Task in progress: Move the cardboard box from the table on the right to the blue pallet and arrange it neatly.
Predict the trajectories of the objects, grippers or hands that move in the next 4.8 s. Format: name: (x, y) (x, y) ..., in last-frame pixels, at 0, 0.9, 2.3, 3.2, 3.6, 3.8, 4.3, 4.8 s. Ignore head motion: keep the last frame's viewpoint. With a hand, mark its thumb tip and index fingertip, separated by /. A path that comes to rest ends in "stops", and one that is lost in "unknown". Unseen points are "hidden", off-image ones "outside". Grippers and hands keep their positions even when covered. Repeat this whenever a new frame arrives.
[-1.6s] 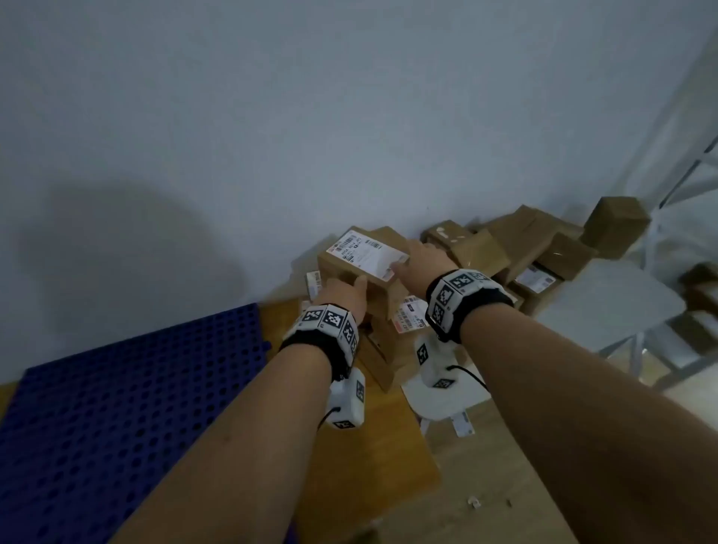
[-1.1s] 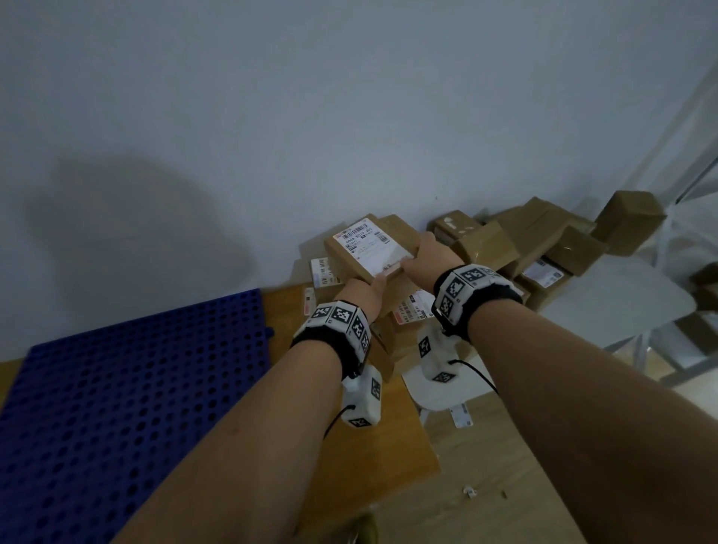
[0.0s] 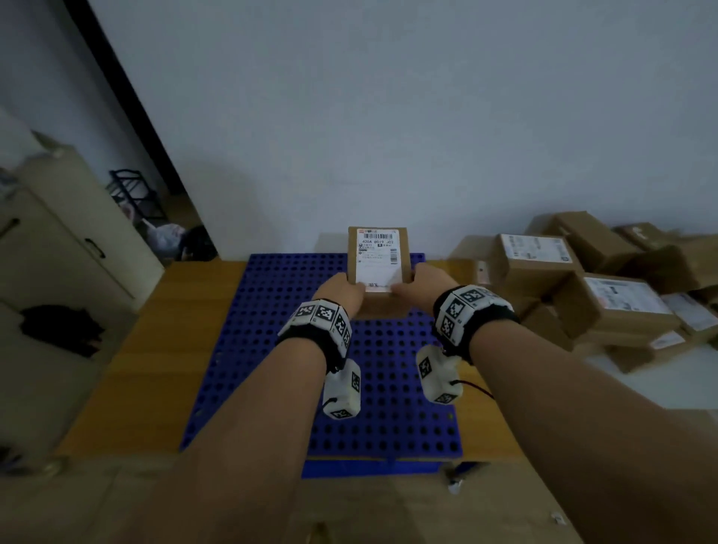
cardboard box with white label: (378, 265) (292, 290) (284, 288) stops
cardboard box with white label: (616, 308) (616, 308) (616, 308) (627, 302) (623, 301) (610, 300) (458, 330) (393, 354)
left hand: (357, 283)/(352, 291) (259, 297)/(263, 291) (421, 268)/(418, 250) (610, 294)/(581, 301) (600, 294)/(575, 306) (583, 298)/(564, 306) (424, 312)/(424, 313) (356, 345)/(345, 324)
right hand: (391, 287)/(406, 284) (296, 298)/(310, 293) (469, 288)/(479, 294) (653, 310)/(667, 312) (652, 300)/(665, 312) (651, 302)/(668, 307) (488, 305)/(509, 310) (422, 349)/(426, 367)

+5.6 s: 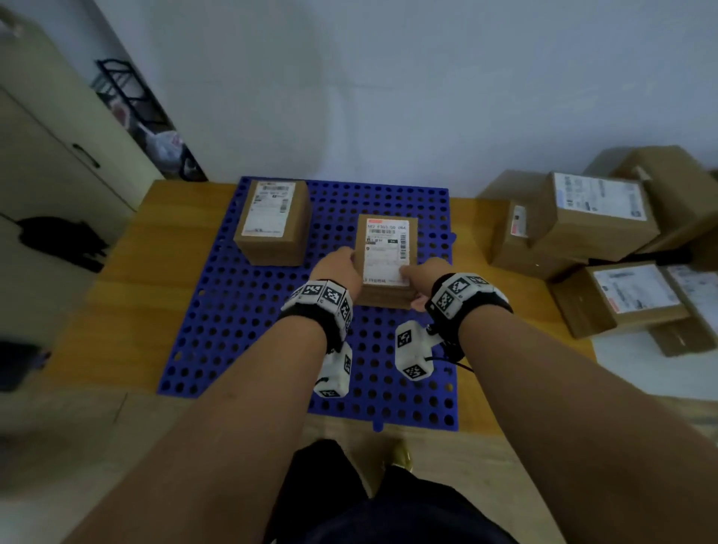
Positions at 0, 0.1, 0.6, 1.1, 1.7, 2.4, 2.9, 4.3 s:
cardboard box with white label: (386, 258) (377, 253) (341, 227) (331, 220) stops
left hand: (349, 264)/(351, 253) (327, 257)/(333, 237) (280, 218)/(283, 201) (283, 216)/(286, 199) (299, 222)/(287, 200) (303, 225)/(288, 198) (356, 220)/(351, 186) (609, 322)/(619, 298)
right hand: (402, 268)/(412, 282) (391, 262)/(397, 273) (354, 231)/(371, 230) (341, 228)/(352, 230) (345, 235)/(358, 224) (349, 230)/(366, 210) (412, 240)/(429, 234) (679, 316)/(676, 315)

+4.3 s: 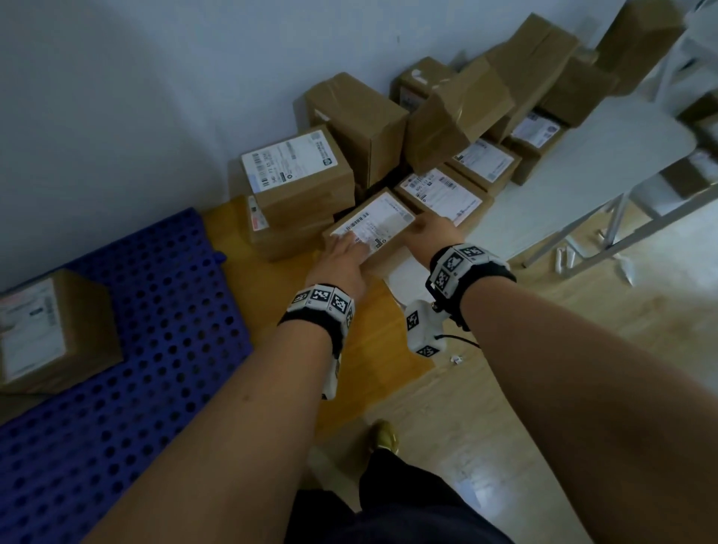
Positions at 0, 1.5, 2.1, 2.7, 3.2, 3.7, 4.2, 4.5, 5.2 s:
cardboard box with white label: (372, 230) (318, 298) (230, 293) (135, 324) (123, 297) stops
left hand: (365, 269)/(367, 240) (301, 311)/(292, 317) (193, 309)/(185, 290) (78, 343)/(96, 319) (61, 340)/(65, 325) (54, 343)/(57, 317) (80, 302)/(78, 265) (168, 244)/(166, 211) (255, 194)/(255, 196)
right hand: (408, 233)/(411, 230) (339, 293)/(354, 291) (244, 284)/(269, 277) (155, 327)/(168, 324) (139, 303)/(159, 289) (138, 300)/(160, 281) (161, 284)/(203, 254) (251, 250)/(289, 230) (326, 172)/(343, 180)

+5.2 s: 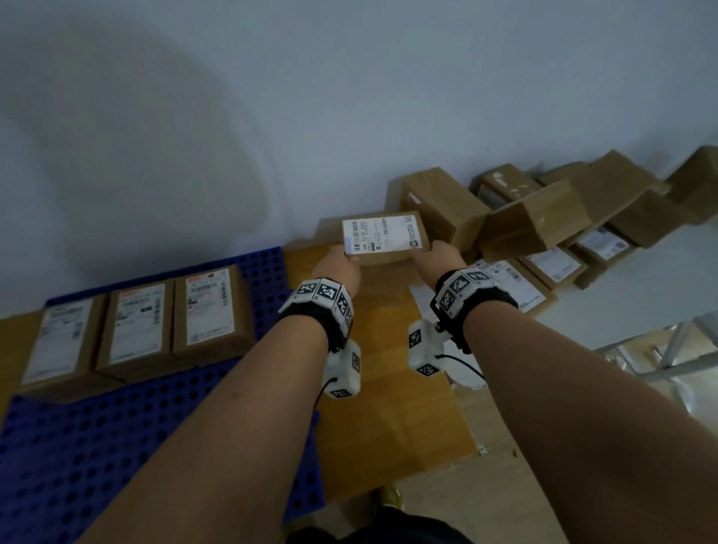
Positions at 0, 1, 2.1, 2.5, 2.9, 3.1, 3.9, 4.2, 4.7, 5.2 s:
cardboard box with white label: (385, 238) (259, 379) (106, 473) (72, 456) (73, 438) (74, 435) (67, 431) (63, 438) stops
left hand: (352, 253)/(348, 254) (202, 402)/(187, 376) (45, 527)/(42, 521) outside/(3, 487) outside/(6, 467) outside (13, 460)/(30, 414) (111, 440)/(125, 396) (307, 400)/(306, 361) (354, 311)/(355, 284)
right hand: (415, 248)/(425, 256) (260, 360)/(308, 353) (90, 496)/(118, 506) (49, 493)/(81, 488) (55, 472)/(72, 460) (54, 470)/(72, 446) (101, 455)/(128, 427) (195, 452)/(213, 434) (383, 413)/(400, 382) (416, 323)/(427, 294)

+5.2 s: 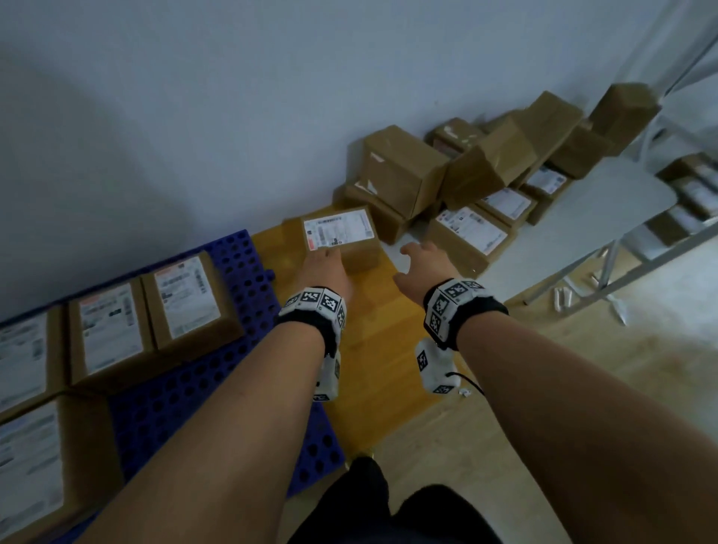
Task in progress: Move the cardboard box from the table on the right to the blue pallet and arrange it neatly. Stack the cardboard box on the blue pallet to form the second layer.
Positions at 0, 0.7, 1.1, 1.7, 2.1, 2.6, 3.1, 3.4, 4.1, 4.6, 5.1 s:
cardboard box with white label: (341, 238) (333, 235) (340, 245) (353, 281) (355, 277) (295, 343) (184, 414) (159, 419) (141, 421) (138, 418) (132, 420)
left hand: (339, 273)/(335, 248) (331, 250)/(326, 226) (332, 259)/(322, 235) (347, 297)/(330, 298) (341, 304)/(321, 287) (277, 379)/(245, 354) (143, 465)/(135, 450) (113, 472)/(105, 446) (58, 485)/(65, 444) (62, 482)/(74, 439) (64, 471)/(76, 435)
right hand: (401, 273)/(405, 246) (355, 226)/(348, 213) (359, 240)/(354, 217) (371, 287)/(383, 263) (371, 290)/(389, 272) (317, 356)/(333, 325) (195, 438)/(221, 394) (173, 447)/(201, 407) (150, 452)/(176, 411) (146, 445)/(174, 408) (158, 437)/(189, 393)

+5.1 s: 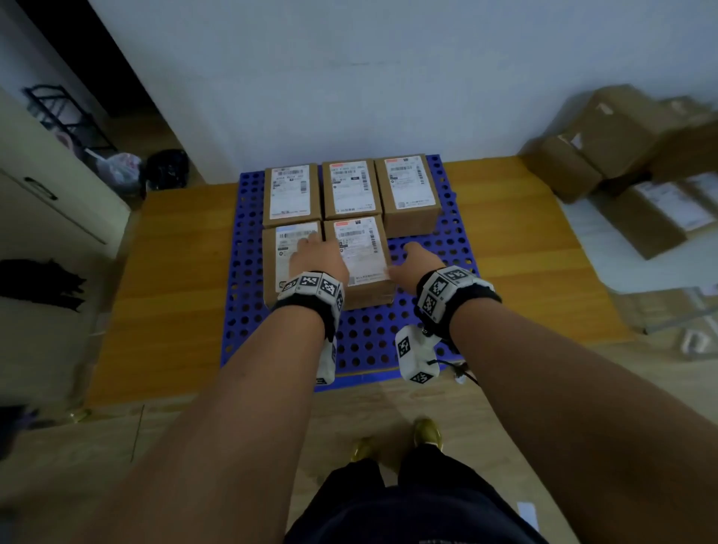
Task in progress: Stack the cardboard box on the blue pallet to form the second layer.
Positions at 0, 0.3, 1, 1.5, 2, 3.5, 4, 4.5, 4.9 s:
taped cardboard box with white label: (687, 149) (687, 149) (687, 149) (687, 149) (705, 146) (632, 205) (467, 261) (430, 272) (418, 268)
left hand: (331, 263)/(332, 247) (409, 239)/(413, 218) (663, 246)/(661, 225) outside outside (710, 230)/(678, 225) (499, 298)/(477, 291) (444, 292)/(430, 287) (411, 276)/(396, 260)
right hand: (390, 267)/(407, 249) (463, 264)/(472, 263) outside outside outside outside (542, 280)/(537, 276) (475, 280)/(478, 271) (455, 266)/(458, 266)

